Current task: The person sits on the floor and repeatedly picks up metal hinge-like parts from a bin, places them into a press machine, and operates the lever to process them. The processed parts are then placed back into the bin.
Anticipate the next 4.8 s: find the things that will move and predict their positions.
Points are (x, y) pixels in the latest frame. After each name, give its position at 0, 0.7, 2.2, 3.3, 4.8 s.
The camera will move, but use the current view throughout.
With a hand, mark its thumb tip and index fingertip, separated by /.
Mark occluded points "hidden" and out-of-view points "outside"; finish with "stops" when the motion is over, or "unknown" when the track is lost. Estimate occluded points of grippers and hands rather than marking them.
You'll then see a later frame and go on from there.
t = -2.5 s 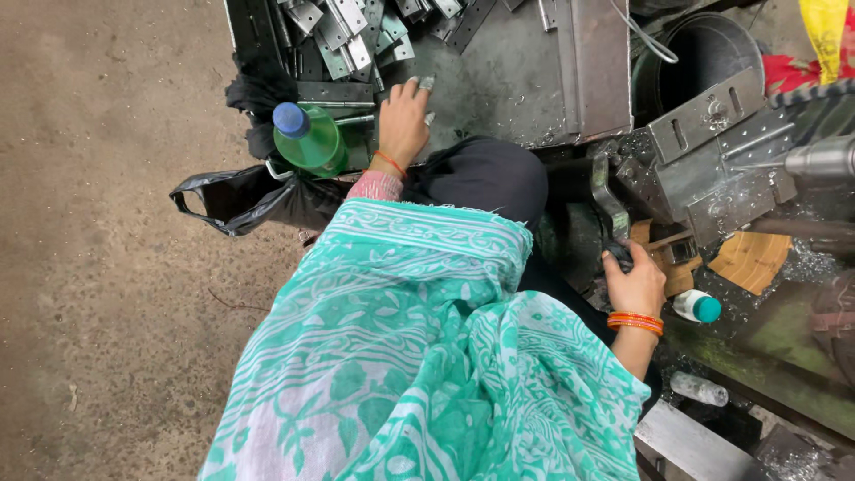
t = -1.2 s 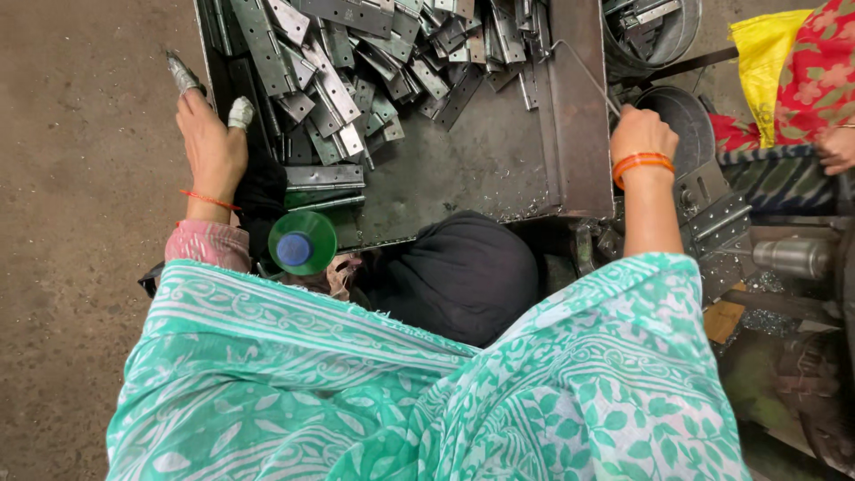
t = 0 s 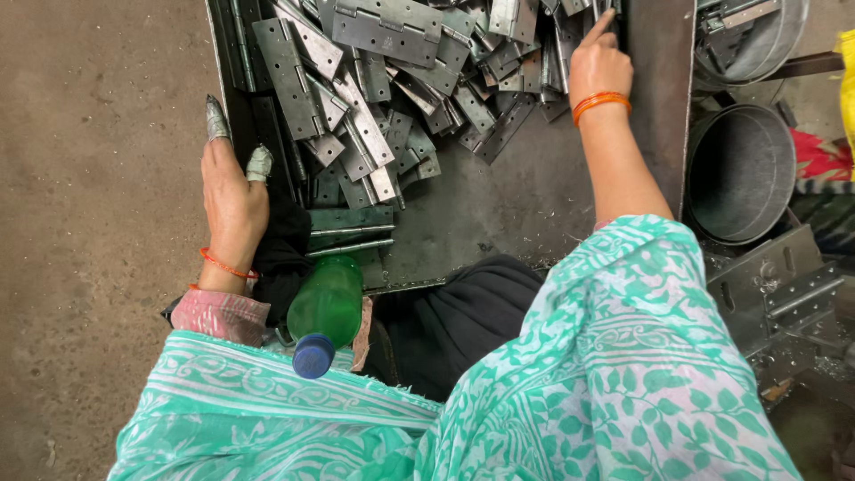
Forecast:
bent wire hook: hidden (547, 141) outside (582, 175) (574, 12)
left hand: (265, 150)/(231, 133) (257, 150)/(219, 133) (277, 163)/(256, 143) (278, 140)/(248, 114) (284, 152)/(258, 132)
right hand: (596, 38)/outside (561, 229)/(574, 191) (635, 48)/outside (564, 257)/(582, 218) (546, 97)/(574, 47)

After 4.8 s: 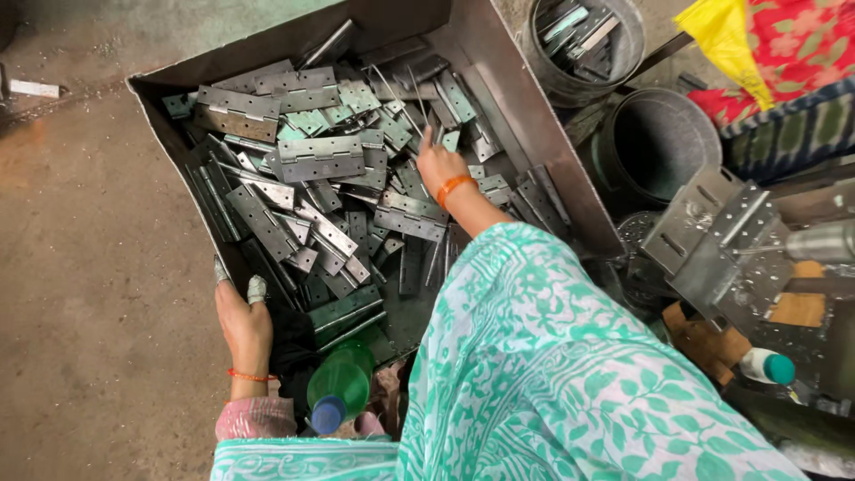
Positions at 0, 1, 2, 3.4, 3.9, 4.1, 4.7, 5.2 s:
bent wire hook: (418, 96) hidden (437, 74) (589, 147) (602, 151) (635, 147) stops
left hand: (257, 279)/(235, 274) (258, 276)/(235, 261) (268, 287)/(245, 286) (280, 286)/(234, 276) (277, 280)/(231, 266) (274, 273)/(225, 260) (301, 290)/(261, 276) (571, 325)/(572, 286)
right hand: (431, 154)/(430, 116) (525, 242)/(515, 203) (448, 112)/(452, 74) (609, 181)/(612, 154) (622, 183)/(623, 156) (605, 251)/(616, 213) outside (698, 386)/(715, 354)

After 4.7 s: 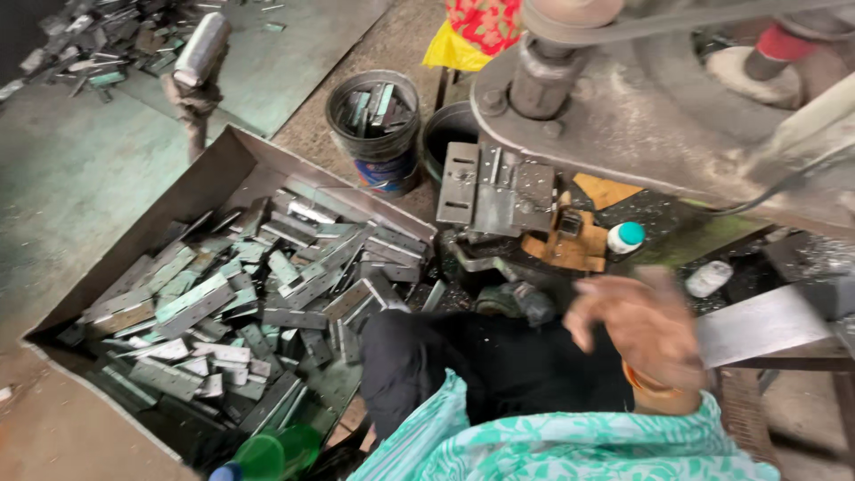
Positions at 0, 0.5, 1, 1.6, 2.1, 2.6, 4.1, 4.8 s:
metal press lever: (494, 266) (494, 266) (483, 252) (448, 269) (440, 270) (443, 269) (484, 250) (480, 239)
steel hinge: hidden hidden hidden hidden hidden (322, 262) (499, 191) (495, 186)
left hand: (175, 431)/(143, 440) (352, 326)/(330, 301) (379, 280)/(396, 267) (390, 284)/(403, 282) (344, 270)/(361, 256) (327, 271)/(314, 249) (501, 249)/(499, 216) (483, 218)/(484, 211)
right hand: (640, 359)/(599, 282) (504, 299)/(495, 268) (502, 296)/(492, 272) (500, 297)/(491, 276) (498, 297)/(488, 277) (502, 296)/(492, 278) (503, 295)/(494, 274) (503, 292)/(512, 250)

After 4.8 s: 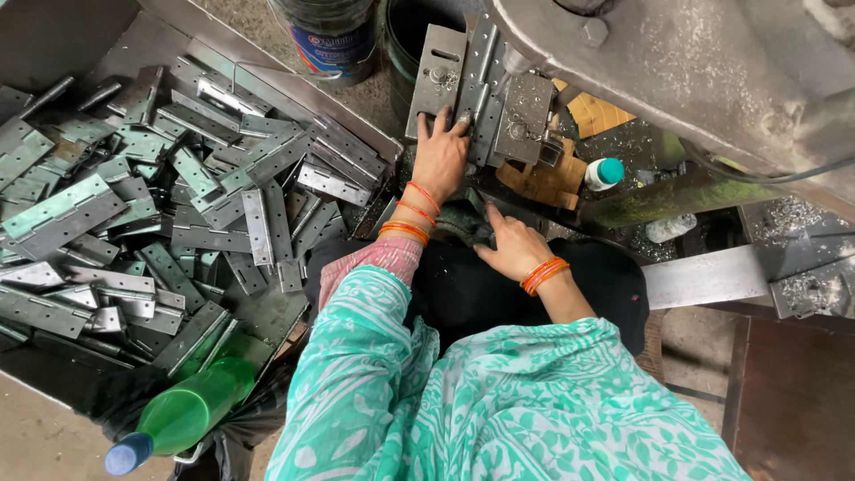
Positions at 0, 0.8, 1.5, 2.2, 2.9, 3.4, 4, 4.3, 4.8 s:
steel hinge: (480, 114) (474, 101) (472, 82) (474, 75) (477, 68) (477, 127) (481, 144) (502, 153) (478, 128)
left hand: (460, 154)/(462, 144) (463, 140)/(459, 134) (468, 126)/(463, 122) (462, 126)/(460, 114) (468, 122)/(460, 114) (467, 184)/(463, 174) (454, 159)/(456, 138) (466, 137)/(466, 118) (453, 146)/(455, 123)
right hand: (479, 249)/(493, 200) (476, 257)/(487, 219) (469, 264)/(478, 228) (473, 261)/(477, 226) (469, 267)/(475, 236) (479, 257)/(481, 233) (495, 214)/(514, 181) (526, 173)/(538, 154) (480, 185)/(474, 161)

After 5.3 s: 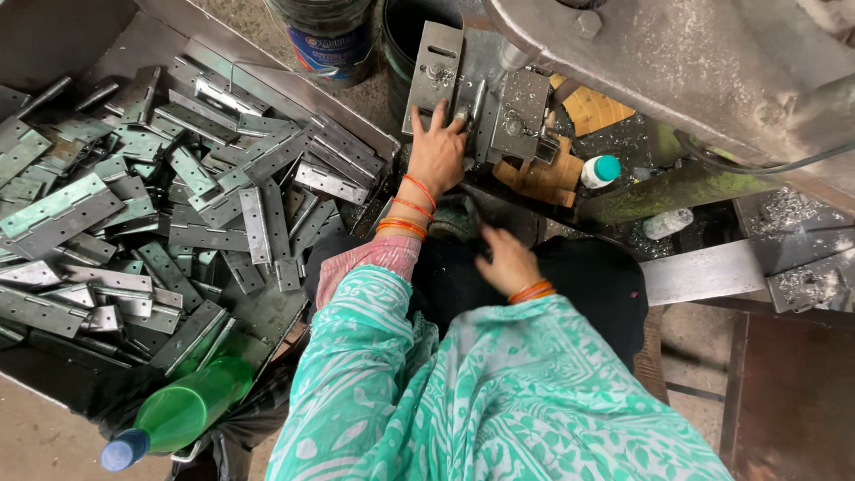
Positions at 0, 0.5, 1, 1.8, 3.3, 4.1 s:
metal press lever: (472, 211) (469, 206) (464, 202) (466, 235) (452, 203) (459, 211)
steel hinge: (477, 110) (473, 93) (470, 71) (478, 61) (468, 59) (468, 59)
steel hinge: hidden hidden hidden hidden (305, 161) (456, 120)
left hand: (459, 154)/(460, 138) (461, 135)/(456, 130) (460, 122)/(458, 116) (471, 118)/(461, 107) (301, 174)/(270, 140) (436, 161)/(439, 150)
right hand: (476, 261)/(482, 230) (479, 260)/(484, 227) (475, 257)/(479, 226) (465, 279)/(472, 247) (460, 255)/(461, 230) (460, 259)/(464, 230)

